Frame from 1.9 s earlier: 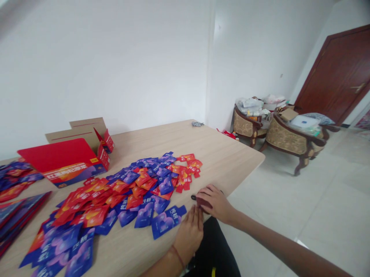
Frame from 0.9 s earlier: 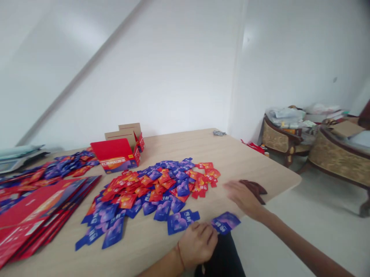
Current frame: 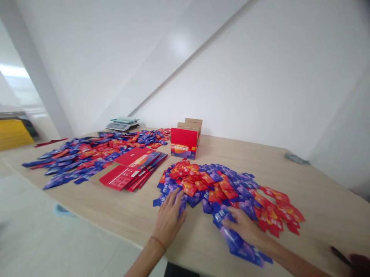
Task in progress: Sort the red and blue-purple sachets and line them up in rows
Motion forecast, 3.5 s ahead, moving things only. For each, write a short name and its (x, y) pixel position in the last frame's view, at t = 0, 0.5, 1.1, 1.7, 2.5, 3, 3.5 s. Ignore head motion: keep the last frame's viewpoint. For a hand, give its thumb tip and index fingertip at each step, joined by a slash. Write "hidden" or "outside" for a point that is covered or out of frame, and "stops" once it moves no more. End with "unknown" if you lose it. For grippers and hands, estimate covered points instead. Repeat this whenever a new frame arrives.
blue-purple sachet: (222, 216) (224, 215) (248, 210) hidden hidden hidden hidden
pile of mixed red and blue-purple sachets: (217, 187) (212, 186) (218, 183) (224, 180) (225, 179) (232, 181) (232, 181)
bunch of red sachets: hidden hidden hidden hidden (193, 167) (194, 158) (184, 177)
red sachet: hidden hidden hidden hidden hidden (165, 174) (156, 200)
left hand: (187, 209)/(187, 192) (182, 211)/(179, 190) (219, 215)/(208, 193) (239, 215)/(230, 194) (169, 177)/(175, 173) (167, 168)/(167, 166) (159, 187)/(159, 184)
right hand: (221, 221)/(220, 214) (221, 207)/(221, 198) (240, 194)/(234, 194) (199, 186)/(192, 165) (201, 168)/(197, 162) (198, 158)/(199, 157) (185, 178)/(188, 177)

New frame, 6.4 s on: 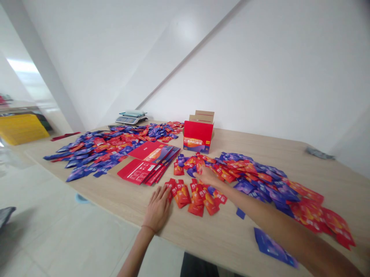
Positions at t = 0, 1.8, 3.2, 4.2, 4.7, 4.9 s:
pile of mixed red and blue-purple sachets: (254, 178) (254, 178) (254, 178) (248, 173) (257, 170) (256, 167)
bunch of red sachets: (199, 195) (177, 182) (180, 177) (185, 165) stops
left hand: (167, 199)/(171, 188) (179, 199)/(179, 181) (170, 190)/(174, 177) (176, 174)/(181, 162) (183, 174)/(182, 162) (183, 173)/(181, 162)
right hand: (197, 176)/(198, 174) (171, 169)/(171, 163) (180, 200)/(180, 179) (204, 172)/(206, 166) (223, 169)/(224, 167) unknown

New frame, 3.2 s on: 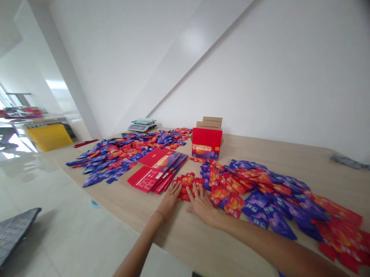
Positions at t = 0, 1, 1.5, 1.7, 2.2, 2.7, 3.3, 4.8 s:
pile of mixed red and blue-purple sachets: (260, 191) (267, 187) (278, 185) stops
bunch of red sachets: (188, 185) (194, 173) (194, 173) (195, 173) (195, 173) (194, 174) (192, 172) (195, 173)
blue-purple sachet: hidden (206, 165) (206, 165) (206, 165) (207, 165) (210, 175) hidden hidden
left hand: (178, 198)/(182, 185) (184, 182)/(189, 170) (191, 182)/(190, 169) (191, 181)/(190, 170) (192, 182)/(196, 174) (196, 183)/(198, 176) (205, 184)/(205, 177) (190, 178)/(190, 171)
right hand: (188, 210)/(188, 188) (213, 181)/(215, 174) (234, 178)/(235, 175) unknown

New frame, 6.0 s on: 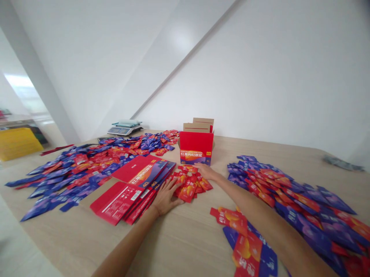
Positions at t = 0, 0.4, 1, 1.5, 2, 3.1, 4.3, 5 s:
bunch of red sachets: (190, 183) (190, 184) (193, 182) (191, 183) (191, 183) (191, 183) (194, 182) (199, 181)
red sachet: (228, 218) (228, 218) (228, 218) (228, 218) (229, 215) (231, 193) (225, 185) hidden
left hand: (184, 202)/(183, 183) (183, 200)/(187, 189) (179, 195)/(180, 182) (203, 215)/(209, 205) (218, 209)/(225, 210) (227, 204)/(229, 202) (220, 188)/(226, 184) (187, 193)/(187, 178)
right hand: (195, 175)/(191, 170) (209, 174)/(209, 177) (217, 209)/(212, 194) (246, 243)/(240, 208) (258, 231)/(250, 214) unknown

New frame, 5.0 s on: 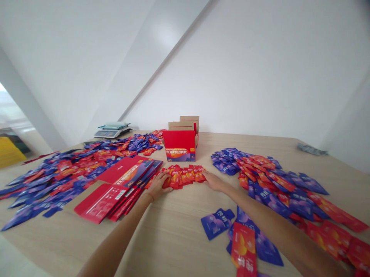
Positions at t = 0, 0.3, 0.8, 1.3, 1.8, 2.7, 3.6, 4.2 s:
bunch of red sachets: (180, 176) (179, 175) (179, 175) (179, 175) (179, 175) (182, 176) (188, 176) (188, 175)
red sachet: (244, 248) (244, 248) (235, 195) (211, 174) (200, 172) hidden hidden hidden
blue-purple sachet: (217, 223) (217, 223) (220, 220) (227, 227) (224, 227) stops
left hand: (171, 189)/(171, 175) (183, 197)/(190, 185) (214, 235)/(222, 227) (220, 243)/(228, 237) (174, 193)/(176, 181) (167, 186)/(168, 175) (184, 186)/(184, 171) (191, 185)/(192, 174)
right hand: (205, 182)/(200, 173) (224, 212)/(218, 194) (238, 200)/(244, 199) (212, 171)/(215, 168) (201, 179)/(201, 168) (199, 184)/(199, 170) (206, 186)/(205, 173) (205, 188)/(204, 175)

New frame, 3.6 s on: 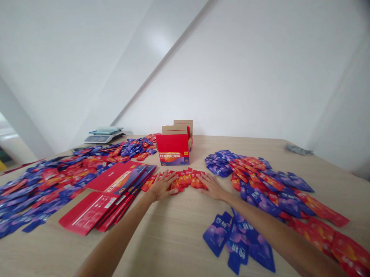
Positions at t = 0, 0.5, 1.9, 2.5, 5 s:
small bunch of red sachets: hidden (246, 167) (246, 167) (246, 165) (265, 167)
left hand: (178, 191)/(178, 176) (185, 190)/(186, 178) (222, 182)/(225, 175) (220, 174)/(216, 171) (245, 157)/(241, 157)
right hand: (200, 190)/(199, 176) (198, 192)/(198, 179) (253, 182)/(253, 167) (237, 177)/(237, 165) (273, 172)/(271, 168)

